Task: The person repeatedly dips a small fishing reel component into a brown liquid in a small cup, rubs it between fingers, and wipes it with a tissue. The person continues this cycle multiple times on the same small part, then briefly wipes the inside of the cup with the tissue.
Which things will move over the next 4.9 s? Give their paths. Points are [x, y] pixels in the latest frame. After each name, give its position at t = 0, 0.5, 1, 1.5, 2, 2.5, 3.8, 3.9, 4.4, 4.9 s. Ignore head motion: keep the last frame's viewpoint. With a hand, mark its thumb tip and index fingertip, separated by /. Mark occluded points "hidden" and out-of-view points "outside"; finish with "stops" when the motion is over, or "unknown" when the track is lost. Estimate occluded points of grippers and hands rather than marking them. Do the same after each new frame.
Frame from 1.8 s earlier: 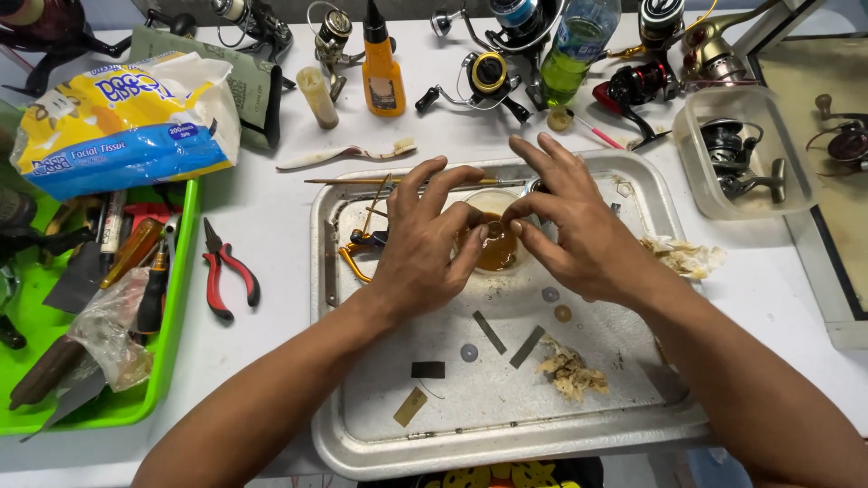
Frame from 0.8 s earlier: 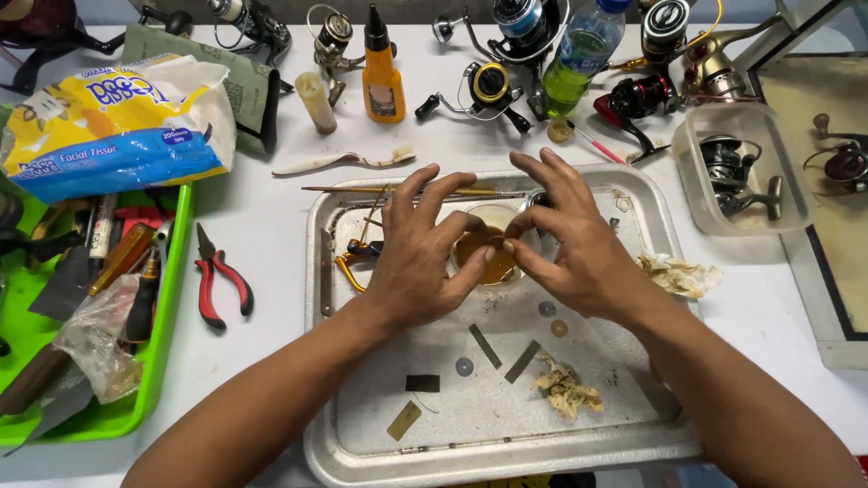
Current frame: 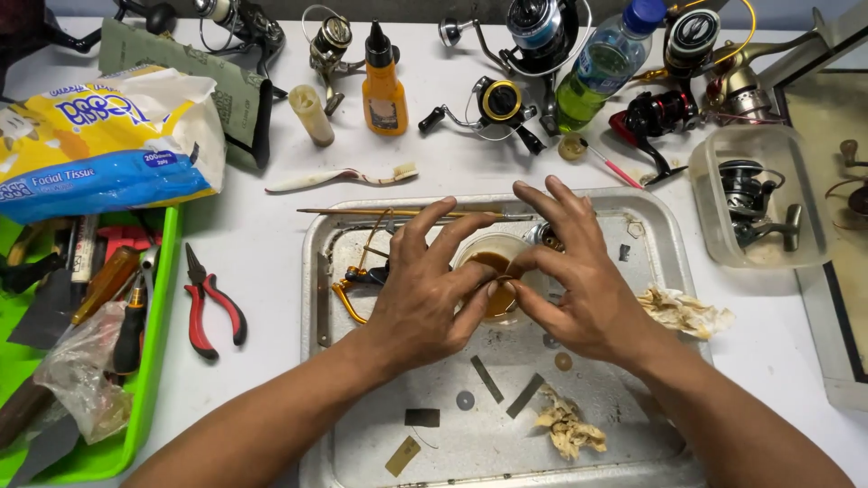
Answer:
left hand: [491, 285]/[496, 271] [488, 288]/[488, 276] [504, 319]/[489, 252] [530, 369]/[509, 269] [526, 365]/[503, 273] [500, 297]/[496, 279] [494, 298]/[486, 290] [496, 297]/[485, 290] [491, 297]/[482, 287] [492, 291]/[494, 282]
right hand: [513, 290]/[510, 277] [513, 287]/[516, 272] [516, 278]/[517, 265] [507, 311]/[508, 298] [505, 308]/[508, 292] [513, 296]/[514, 290] [508, 305]/[511, 298] [499, 308]/[505, 297] [512, 288]/[516, 281] [504, 293]/[505, 290]

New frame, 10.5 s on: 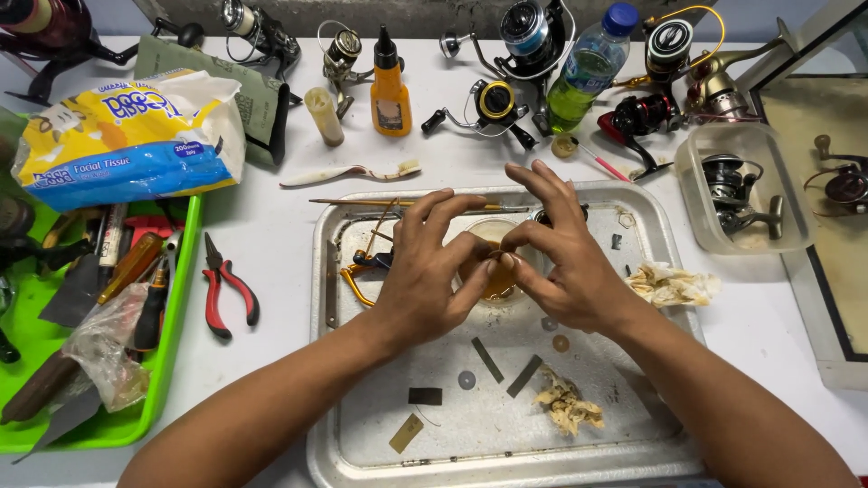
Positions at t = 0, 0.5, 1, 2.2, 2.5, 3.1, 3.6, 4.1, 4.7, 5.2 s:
small reel washer: [498, 253] [494, 257] [495, 258] hidden hidden [516, 260] [504, 275] [500, 282] stops
small translucent plastic cup: [494, 264] [494, 264] [494, 264] [494, 264] [505, 275] [504, 290] [508, 301] stops
left hand: [496, 266]/[485, 258] [487, 265]/[484, 256] [491, 263]/[481, 255] [522, 334]/[509, 251] [524, 334]/[508, 251] [519, 331]/[503, 247] [499, 285]/[494, 275] stops
right hand: [502, 260]/[499, 256] [497, 270]/[499, 260] [498, 275]/[501, 266] [499, 289]/[499, 274] [498, 296]/[499, 286] [519, 266]/[526, 261] [513, 285]/[518, 283] [507, 299]/[514, 289] [515, 285]/[513, 283] [510, 293]/[508, 286]

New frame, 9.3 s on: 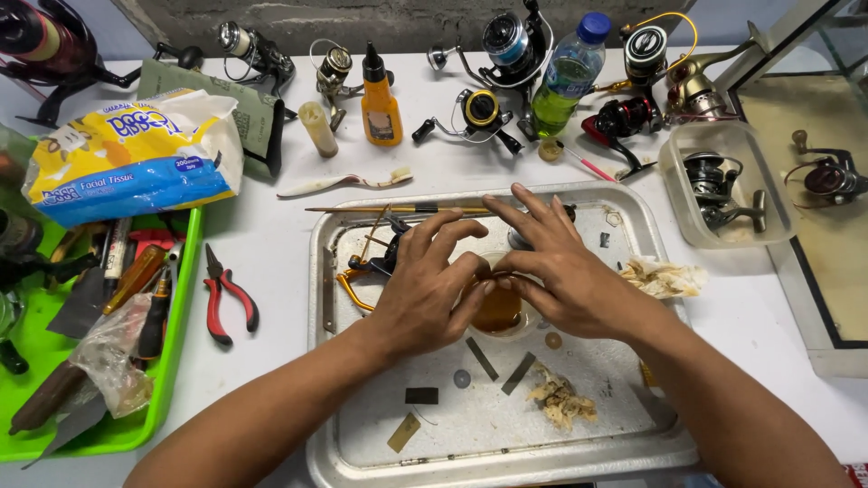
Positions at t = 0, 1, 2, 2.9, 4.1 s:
small reel washer: [494, 277] [492, 281] [496, 278] [510, 290] hidden
left hand: [491, 287]/[479, 271] [487, 290]/[479, 276] [493, 282]/[482, 276] [508, 322]/[494, 259] [521, 377]/[509, 291]
right hand: [506, 285]/[493, 281] [501, 292]/[501, 284] [503, 295]/[507, 272] [514, 300]/[515, 285] [515, 310]/[512, 299]

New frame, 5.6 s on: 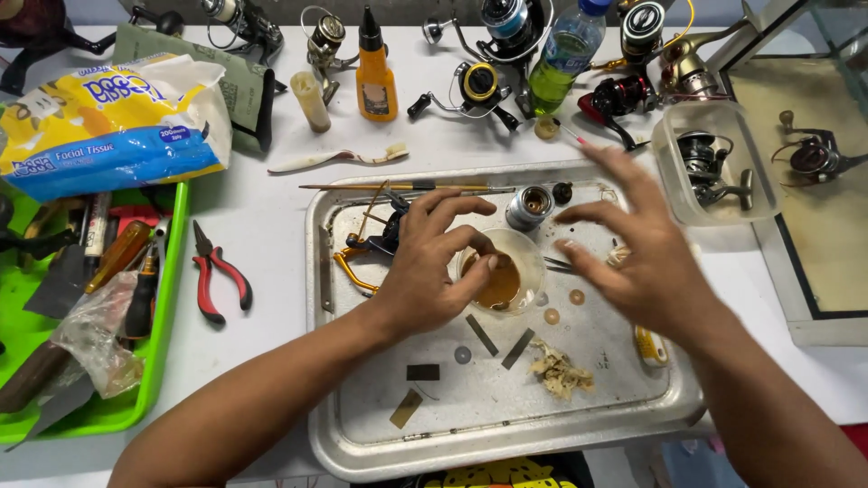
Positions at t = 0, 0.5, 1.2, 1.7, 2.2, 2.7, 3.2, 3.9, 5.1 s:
crumpled stained white tissue: [620, 255] [634, 254] [503, 249] [527, 244] [548, 230] [541, 236] [535, 230] [528, 231] [547, 272]
left hand: [493, 262]/[488, 258] [490, 254]/[484, 253] [486, 255]/[483, 256] [496, 270]/[496, 261] [511, 292]/[501, 228] [500, 276]/[488, 283] [512, 291]/[492, 261] [506, 276]/[483, 278] [520, 299]/[480, 314]
right hand: [557, 250]/[555, 227] [649, 264]/[650, 238] [514, 260]/[513, 273] [509, 278]/[516, 260] [521, 263]/[530, 268] [510, 266]/[505, 272] [505, 272]/[498, 266] [508, 270]/[501, 270] [507, 289]/[502, 302]

